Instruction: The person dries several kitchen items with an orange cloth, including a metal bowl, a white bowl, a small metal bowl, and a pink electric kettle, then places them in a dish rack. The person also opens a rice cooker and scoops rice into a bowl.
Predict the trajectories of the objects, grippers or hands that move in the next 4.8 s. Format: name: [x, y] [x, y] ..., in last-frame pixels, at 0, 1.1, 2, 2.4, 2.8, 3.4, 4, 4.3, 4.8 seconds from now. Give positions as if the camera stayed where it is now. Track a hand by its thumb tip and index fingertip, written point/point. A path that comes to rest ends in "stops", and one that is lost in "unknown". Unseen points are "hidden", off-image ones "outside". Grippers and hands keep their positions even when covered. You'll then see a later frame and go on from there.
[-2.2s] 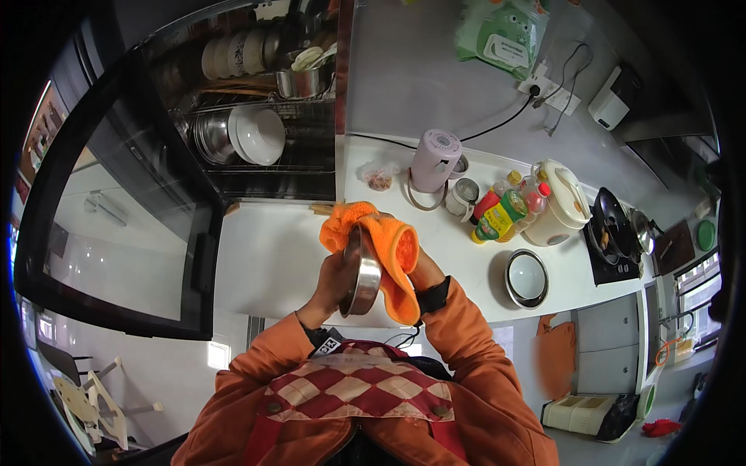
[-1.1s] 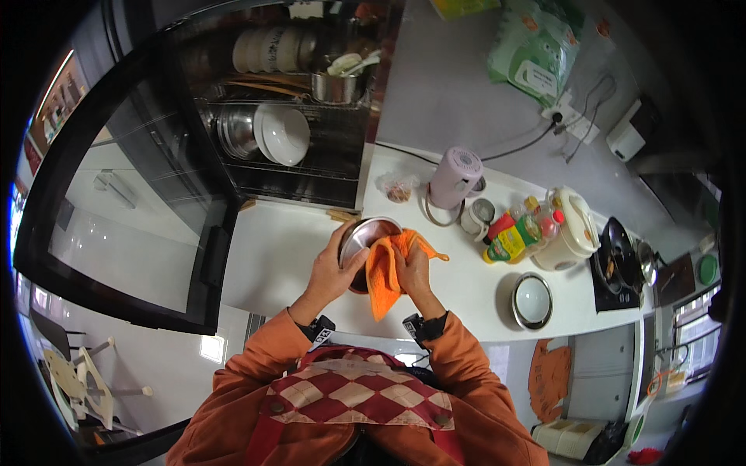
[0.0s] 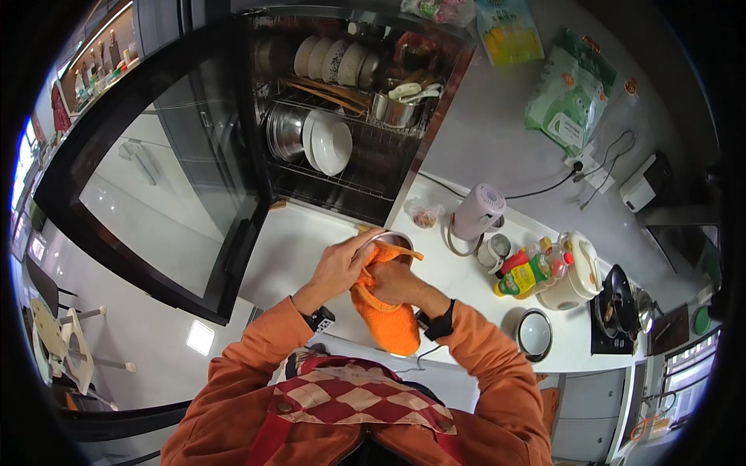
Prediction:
orange cloth: [385, 308] [375, 307] [447, 308] [461, 300] stops
shallow steel bowl: [387, 254] [378, 260] [351, 253] [345, 249] [325, 78] [331, 40] [312, 58] hidden hidden
left hand: [371, 245]/[376, 226] [376, 263]/[379, 244] [314, 234]/[328, 233] [306, 241]/[311, 221] [289, 259]/[303, 251] [267, 269]/[280, 263] [272, 275]/[280, 271] [277, 279]/[285, 276] [324, 270]/[330, 271]
right hand: [366, 288]/[369, 280] [365, 278]/[372, 273] [441, 298]/[455, 288] [367, 260]/[372, 238] [340, 102]/[366, 72] [339, 45]/[339, 41] [322, 54]/[323, 46] [312, 56]/[314, 40] [379, 306]/[377, 287]

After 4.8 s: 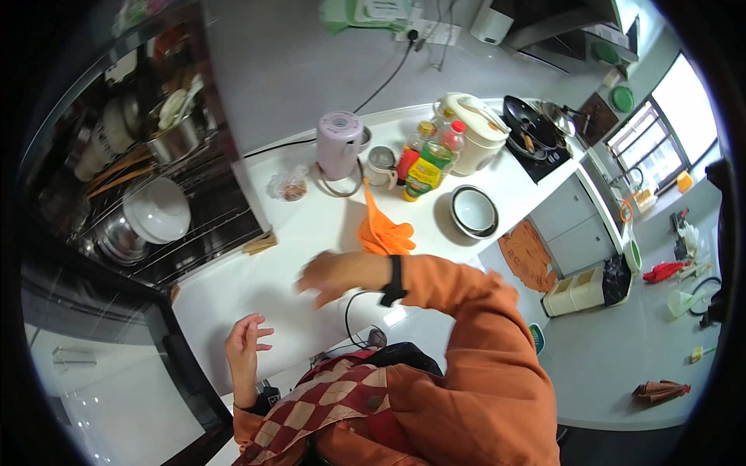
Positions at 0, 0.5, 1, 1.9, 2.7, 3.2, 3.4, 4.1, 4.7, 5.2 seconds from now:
orange cloth: [382, 231] [382, 231] [382, 231] [372, 237] [329, 255] [358, 300] [358, 221] [312, 237] [340, 250] [332, 266]
white patterned ceramic bowl: [473, 211] [469, 210] [477, 205] [304, 281] [331, 288] [332, 277] [310, 281] [325, 290] [301, 286] [336, 314]
left hand: [251, 324]/[257, 317] [340, 288]/[340, 284] [359, 284]/[358, 281] [279, 282]/[278, 278] [308, 264]/[300, 252] [290, 273]/[302, 262] [283, 274]/[291, 271] [306, 279]/[315, 278] [281, 273]/[276, 277] [305, 292]/[300, 286]
right hand: [320, 309]/[304, 294] [478, 222]/[486, 225] [483, 196]/[483, 195] [376, 257]/[373, 237] [336, 283]/[335, 266] [363, 311]/[355, 298] [367, 262]/[352, 234] [323, 243]/[300, 249] [341, 252]/[328, 252] [326, 265]/[315, 272]

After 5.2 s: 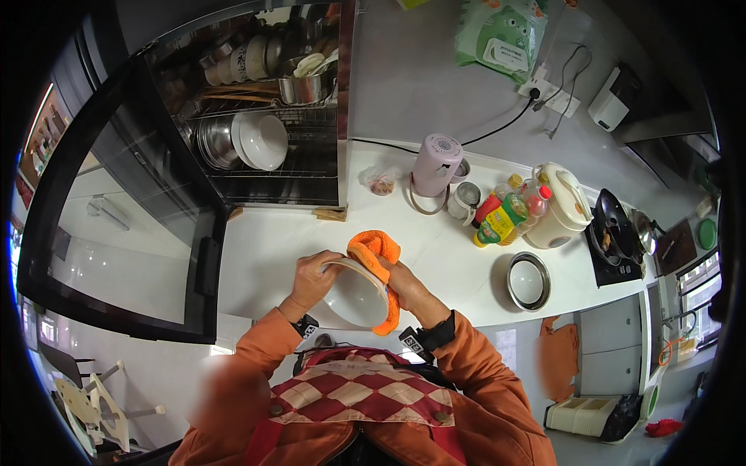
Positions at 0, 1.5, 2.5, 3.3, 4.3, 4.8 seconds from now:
orange cloth: [378, 259] [372, 260] [348, 265] [362, 241] [416, 274] [419, 266]
white patterned ceramic bowl: [356, 292] [349, 254] [338, 245] [325, 243] [283, 216] [244, 227]
left hand: [342, 263]/[341, 257] [323, 258]/[322, 229] [317, 257]/[310, 226] [309, 250]/[311, 223] [273, 231]/[286, 218] [230, 230]/[249, 221]
right hand: [373, 253]/[361, 256] [359, 250]/[363, 243] [340, 252]/[340, 248] [343, 233]/[349, 225] [417, 263]/[425, 245] [265, 252]/[268, 194]

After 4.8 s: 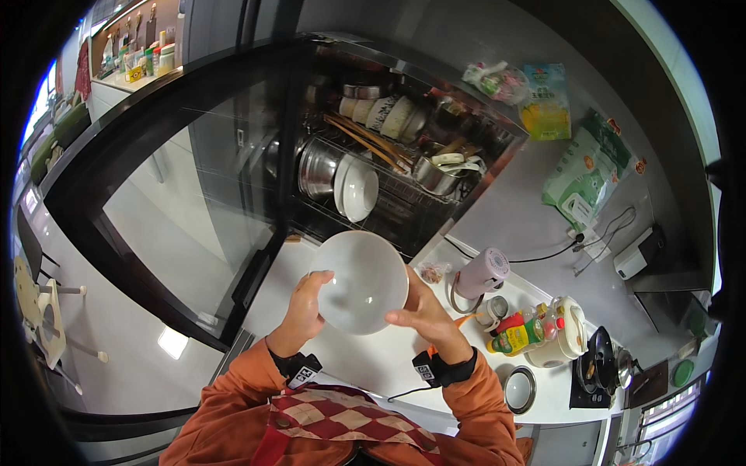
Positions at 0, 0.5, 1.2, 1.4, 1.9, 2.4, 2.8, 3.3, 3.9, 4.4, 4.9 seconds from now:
white patterned ceramic bowl: [359, 282] [417, 131] [432, 117] [434, 119] [438, 121] [430, 130] [424, 132] [425, 128] stops
white ceramic bowl: [518, 390] [518, 390] [518, 390] [518, 390] [518, 390] [518, 390] [518, 390] [518, 390] [518, 390] [506, 390] [536, 380]
left hand: [323, 270]/[337, 267] [316, 271]/[338, 273] [303, 278]/[317, 284] [297, 270]/[310, 274] [309, 273]/[320, 276] [294, 272]/[303, 277] [294, 274]/[303, 279] [308, 282]/[316, 286] [390, 317]/[391, 324] [419, 343]/[416, 349] [414, 342]/[412, 347]
right hand: [386, 318]/[384, 260] [437, 141]/[448, 137] [437, 112]/[457, 130] [440, 113]/[465, 133] [435, 114]/[457, 133] [420, 117]/[449, 103] [408, 119]/[430, 122] [388, 115]/[406, 94] [486, 372]/[483, 370] [511, 400]/[514, 401] [541, 393]/[549, 379]

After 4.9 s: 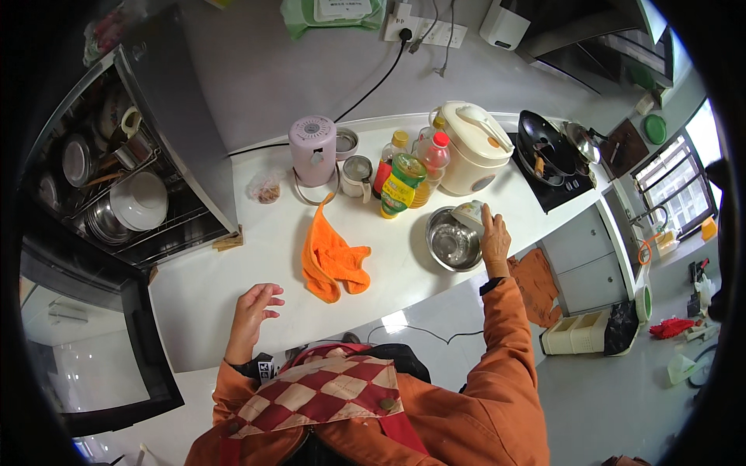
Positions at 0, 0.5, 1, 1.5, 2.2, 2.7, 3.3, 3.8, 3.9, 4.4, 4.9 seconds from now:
orange cloth: [332, 259] [332, 259] [332, 259] [312, 254] [256, 229] [258, 292] [264, 295] [242, 274] [223, 278] [236, 305] [239, 269]
white ceramic bowl: [470, 217] [469, 226] [290, 276] [217, 292] [236, 309] [214, 317] [208, 315] [199, 310] [210, 320] [179, 292] [226, 309]
left hand: [269, 287]/[277, 290] [262, 287]/[271, 289] [272, 278]/[275, 259] [216, 303]/[213, 289] [233, 291]/[230, 269] [210, 287]/[210, 280] [208, 283]/[211, 277] [215, 292]/[208, 270] [225, 296]/[219, 275] [192, 297]/[180, 278] [219, 287]/[218, 270]
right hand: [489, 226]/[487, 206] [488, 233]/[488, 214] [320, 273]/[319, 274] [315, 253]/[316, 248] [258, 218]/[250, 216] [239, 299]/[232, 281] [237, 287]/[231, 269] [236, 269]/[229, 254] [230, 298]/[213, 273] [224, 280]/[226, 272] [233, 272]/[226, 256]

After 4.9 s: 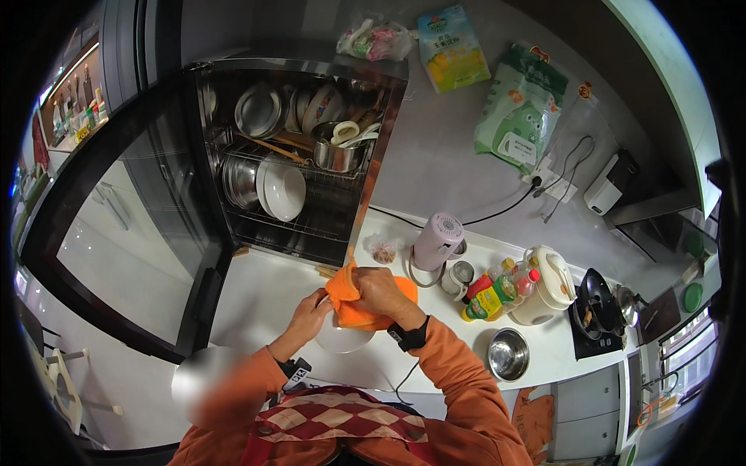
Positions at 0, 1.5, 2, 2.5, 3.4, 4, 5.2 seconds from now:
orange cloth: [358, 301] [340, 315] [355, 295] [342, 333] [354, 300] [361, 288] [348, 341]
white ceramic bowl: [345, 325] [324, 271] [337, 281] [312, 273] [319, 291] [305, 291] [324, 279]
left hand: [332, 304]/[335, 291] [311, 282]/[300, 258] [331, 285]/[330, 269] [292, 280]/[292, 267] [305, 279]/[307, 271] [287, 280]/[300, 282] [307, 276]/[304, 271]
right hand: [350, 300]/[352, 285] [340, 284]/[329, 280] [348, 276]/[353, 260] [335, 312]/[330, 307] [317, 300]/[321, 279] [354, 289]/[351, 268] [347, 297]/[327, 303]

